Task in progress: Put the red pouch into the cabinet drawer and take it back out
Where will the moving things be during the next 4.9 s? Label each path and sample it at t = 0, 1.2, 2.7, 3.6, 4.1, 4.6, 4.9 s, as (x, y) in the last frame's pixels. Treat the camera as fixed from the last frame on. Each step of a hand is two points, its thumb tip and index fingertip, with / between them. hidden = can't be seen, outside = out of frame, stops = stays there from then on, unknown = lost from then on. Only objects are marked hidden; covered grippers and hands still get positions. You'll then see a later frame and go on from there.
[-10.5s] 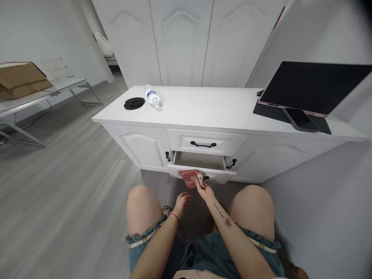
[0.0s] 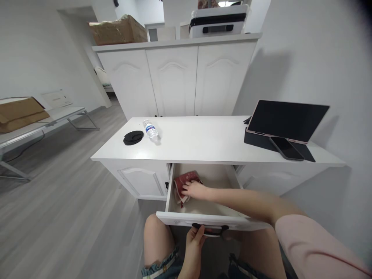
red cloth pouch: (186, 185) (215, 179) (207, 176) (179, 180) (180, 192) (204, 192) (218, 191)
white drawer with black handle: (210, 224) (209, 224) (210, 222) (207, 201) (208, 195) stops
left hand: (203, 225)/(206, 231) (204, 225)/(206, 231) (204, 224)/(206, 231) (203, 204)/(205, 209) (199, 188)/(200, 185) (202, 200)/(203, 196) (203, 198)/(203, 201)
right hand: (187, 194)/(184, 194) (215, 191)/(215, 188) (204, 184)/(200, 174) (191, 188)/(183, 183) (184, 204)/(177, 201) (211, 207)/(203, 203) (225, 207)/(215, 203)

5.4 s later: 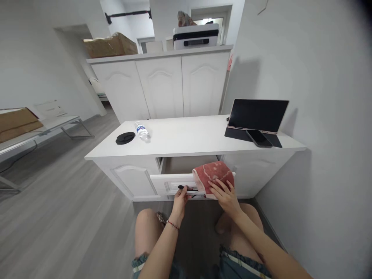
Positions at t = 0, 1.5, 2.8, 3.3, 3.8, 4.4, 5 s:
red cloth pouch: (213, 177) (213, 186) (184, 197) (206, 197) (221, 195) (229, 176) (222, 183)
white drawer with black handle: (192, 184) (193, 184) (193, 184) (192, 184) (192, 184) (191, 181) (190, 174)
left hand: (187, 186)/(188, 189) (185, 191)/(186, 194) (176, 203)/(177, 205) (191, 187)/(189, 193) (192, 188)/(190, 190) (191, 184)/(188, 186) (191, 178)/(187, 179)
right hand: (217, 193)/(208, 189) (211, 202)/(201, 192) (188, 205)/(181, 201) (211, 205)/(202, 200) (223, 205)/(215, 197) (228, 188)/(226, 181) (221, 189)/(220, 185)

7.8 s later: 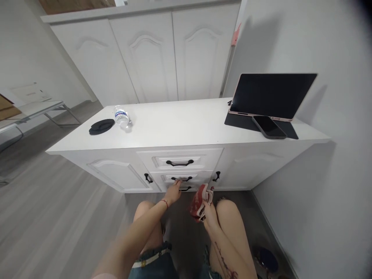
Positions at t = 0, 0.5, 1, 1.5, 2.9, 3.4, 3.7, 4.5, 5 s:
red cloth pouch: (201, 202) (203, 203) (206, 212) (205, 217) (173, 180) (180, 178) (192, 178) (195, 195) (178, 201)
white drawer with black handle: (182, 178) (182, 180) (183, 198) hidden (182, 221) stops
left hand: (181, 193)/(183, 182) (182, 189)/(183, 184) (179, 208)/(181, 207) unknown
right hand: (201, 199)/(202, 196) (203, 199)/(204, 197) (209, 204)/(211, 201) (206, 211)/(205, 206) (171, 187)/(168, 186) (179, 182)/(175, 180) (192, 183)/(188, 180) (193, 207)/(190, 205) (176, 213)/(175, 210)

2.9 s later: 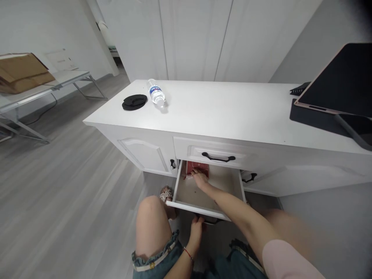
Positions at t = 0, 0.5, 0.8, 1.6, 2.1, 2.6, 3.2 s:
red cloth pouch: (197, 170) (204, 169) (218, 172) (220, 190) (201, 192) (196, 186) (211, 182)
right hand: (195, 176)/(190, 174) (203, 172)/(198, 169) (217, 177)/(211, 172) (216, 201)/(213, 198) (199, 203)/(196, 200) (192, 192)/(191, 191) (206, 183)/(206, 181)

